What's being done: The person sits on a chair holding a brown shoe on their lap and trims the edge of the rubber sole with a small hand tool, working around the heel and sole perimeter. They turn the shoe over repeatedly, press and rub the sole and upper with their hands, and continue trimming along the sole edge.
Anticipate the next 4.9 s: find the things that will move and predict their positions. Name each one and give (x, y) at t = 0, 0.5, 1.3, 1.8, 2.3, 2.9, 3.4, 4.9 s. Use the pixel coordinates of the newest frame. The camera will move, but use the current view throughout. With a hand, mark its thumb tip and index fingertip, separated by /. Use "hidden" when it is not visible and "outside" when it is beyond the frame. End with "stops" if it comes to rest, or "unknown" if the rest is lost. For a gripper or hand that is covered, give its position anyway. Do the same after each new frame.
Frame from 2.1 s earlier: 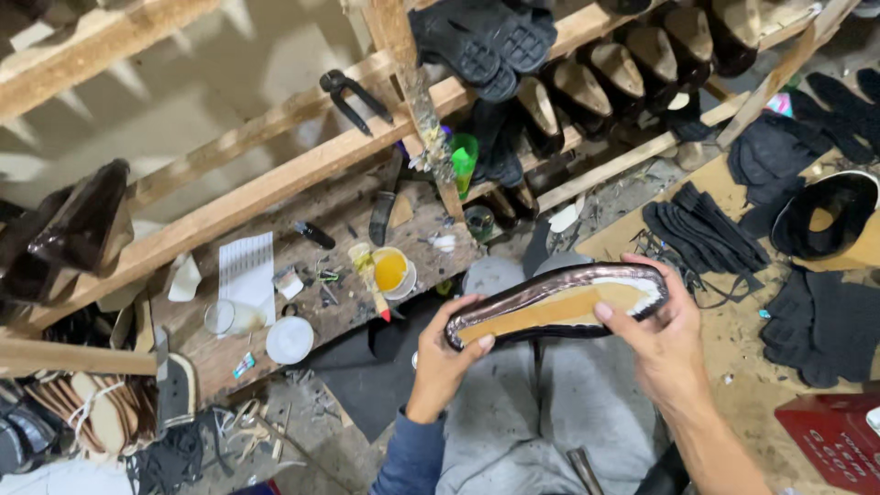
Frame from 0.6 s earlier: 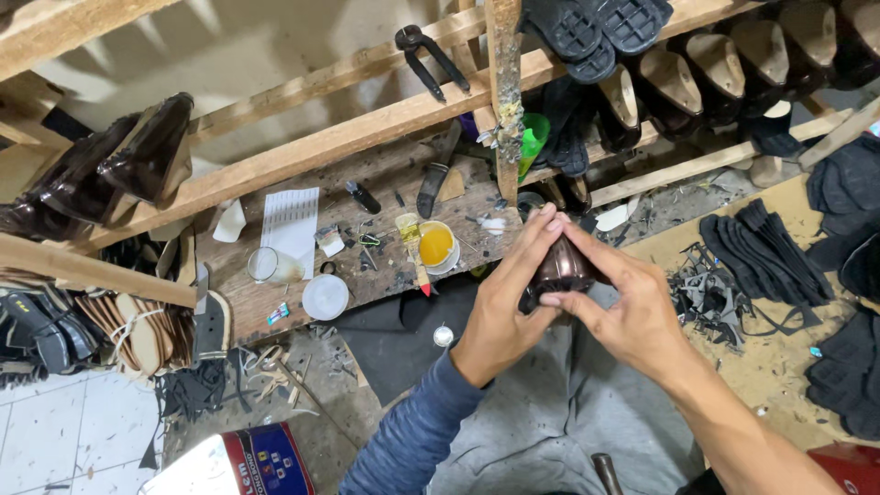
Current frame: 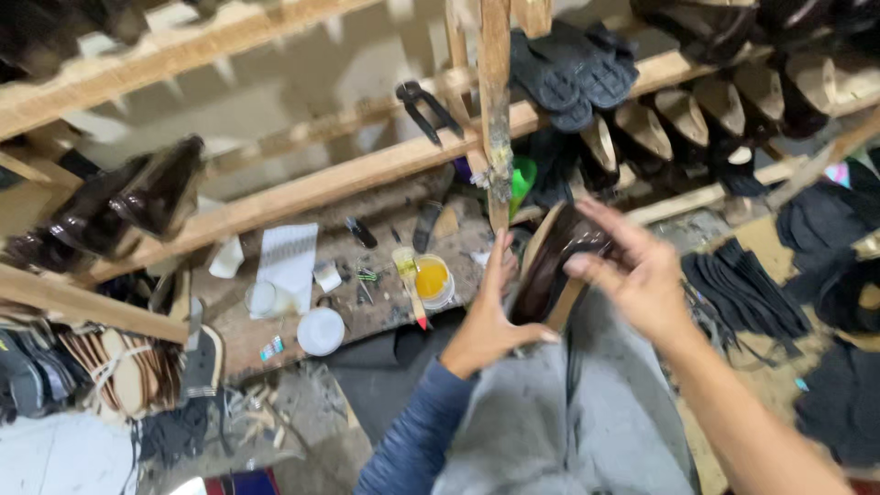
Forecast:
glossy brown shoe on a last: (553, 261) (616, 283) (612, 279) (592, 236) (557, 259) (527, 310) (567, 370) (554, 339)
left hand: (550, 327)/(515, 240) (568, 308)/(574, 253) (570, 306)/(572, 248) (569, 247)/(561, 217) (517, 253)/(497, 230) (498, 283)/(481, 250) (575, 337)/(573, 304) (558, 323)/(546, 289)
right hand: (575, 264)/(585, 209) (675, 223)/(652, 231) (696, 212)/(653, 212) (674, 188)/(651, 171) (681, 248)/(644, 235) (635, 350)/(621, 310) (620, 153)/(611, 145) outside

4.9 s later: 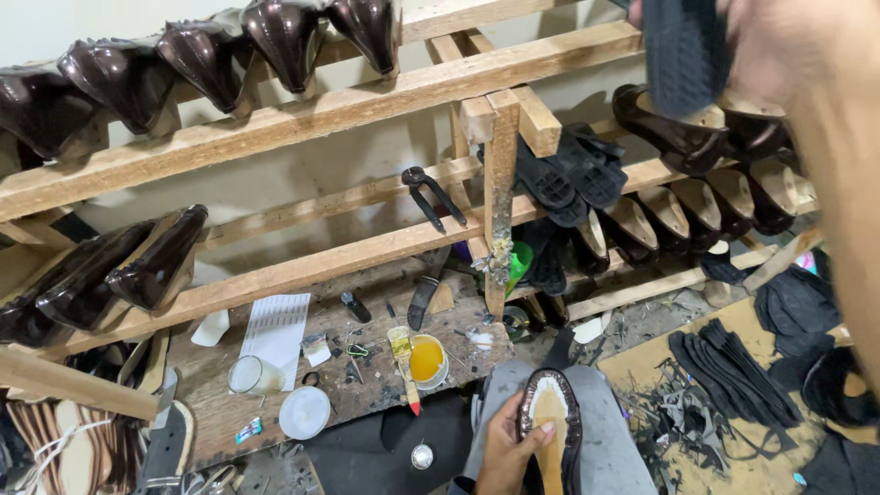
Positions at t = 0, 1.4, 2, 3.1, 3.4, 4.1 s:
glossy brown shoe on a last: (553, 433) (517, 402) (518, 405) (500, 411) (490, 411) (479, 414)
black rubber sole: (685, 48) (530, 442) (531, 447) (518, 462) (503, 463) (473, 429)
left hand: (556, 417)/(542, 378) (529, 402)/(515, 352) (527, 400)/(518, 357) (497, 402)/(506, 373) (498, 414)/(497, 384) (446, 379)/(448, 356)
right hand: outside (538, 432)/(529, 426) (540, 433)/(531, 422) (526, 451)/(519, 450) (505, 451)/(513, 468) (492, 448)/(501, 471)

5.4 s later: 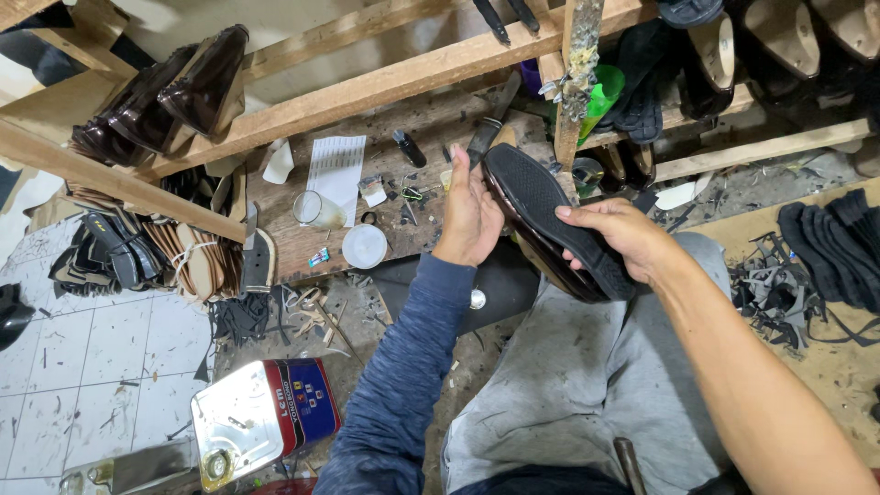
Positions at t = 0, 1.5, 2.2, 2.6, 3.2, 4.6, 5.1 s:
glossy brown shoe on a last: (545, 245) (653, 283) (653, 356) (653, 356) (653, 355) (651, 267) (654, 233)
black rubber sole: (553, 217) (655, 310) (645, 426) (644, 423) (647, 417) (654, 300) (660, 261)
left hand: (453, 142)/(513, 138) (591, 313)/(562, 284) (636, 391)/(625, 357) (640, 387)/(628, 356) (643, 377)/(622, 354) (664, 319)/(681, 232) (665, 274)/(663, 204)
right hand: (562, 210)/(558, 234) (710, 336)/(722, 309) (660, 417)/(689, 378) (663, 416)/(689, 379) (662, 406)/(694, 365) (663, 319)/(674, 234) (667, 288)/(702, 182)

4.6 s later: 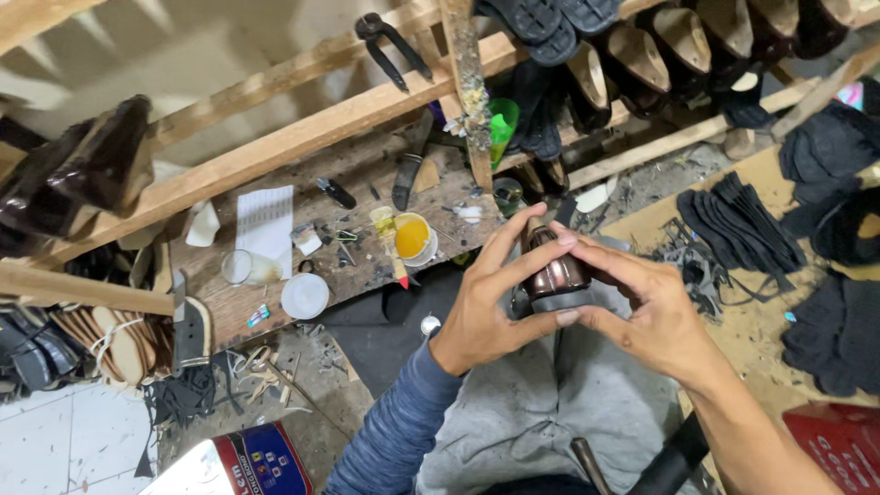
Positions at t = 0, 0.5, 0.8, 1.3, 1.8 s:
glossy brown shoe on a last: (553, 272) (549, 242) (555, 274) (548, 277) (561, 278)
black rubber sole: (561, 301) (558, 266) (560, 296) (547, 296) (566, 298)
left hand: (572, 316)/(567, 239) (565, 276)/(550, 216) (533, 318)/(522, 268) (537, 309)/(520, 270) (535, 317)/(522, 274)
right hand: (575, 316)/(565, 240) (569, 288)/(577, 193) (569, 310)/(579, 270) (553, 301)/(560, 287) (583, 305)/(596, 279)

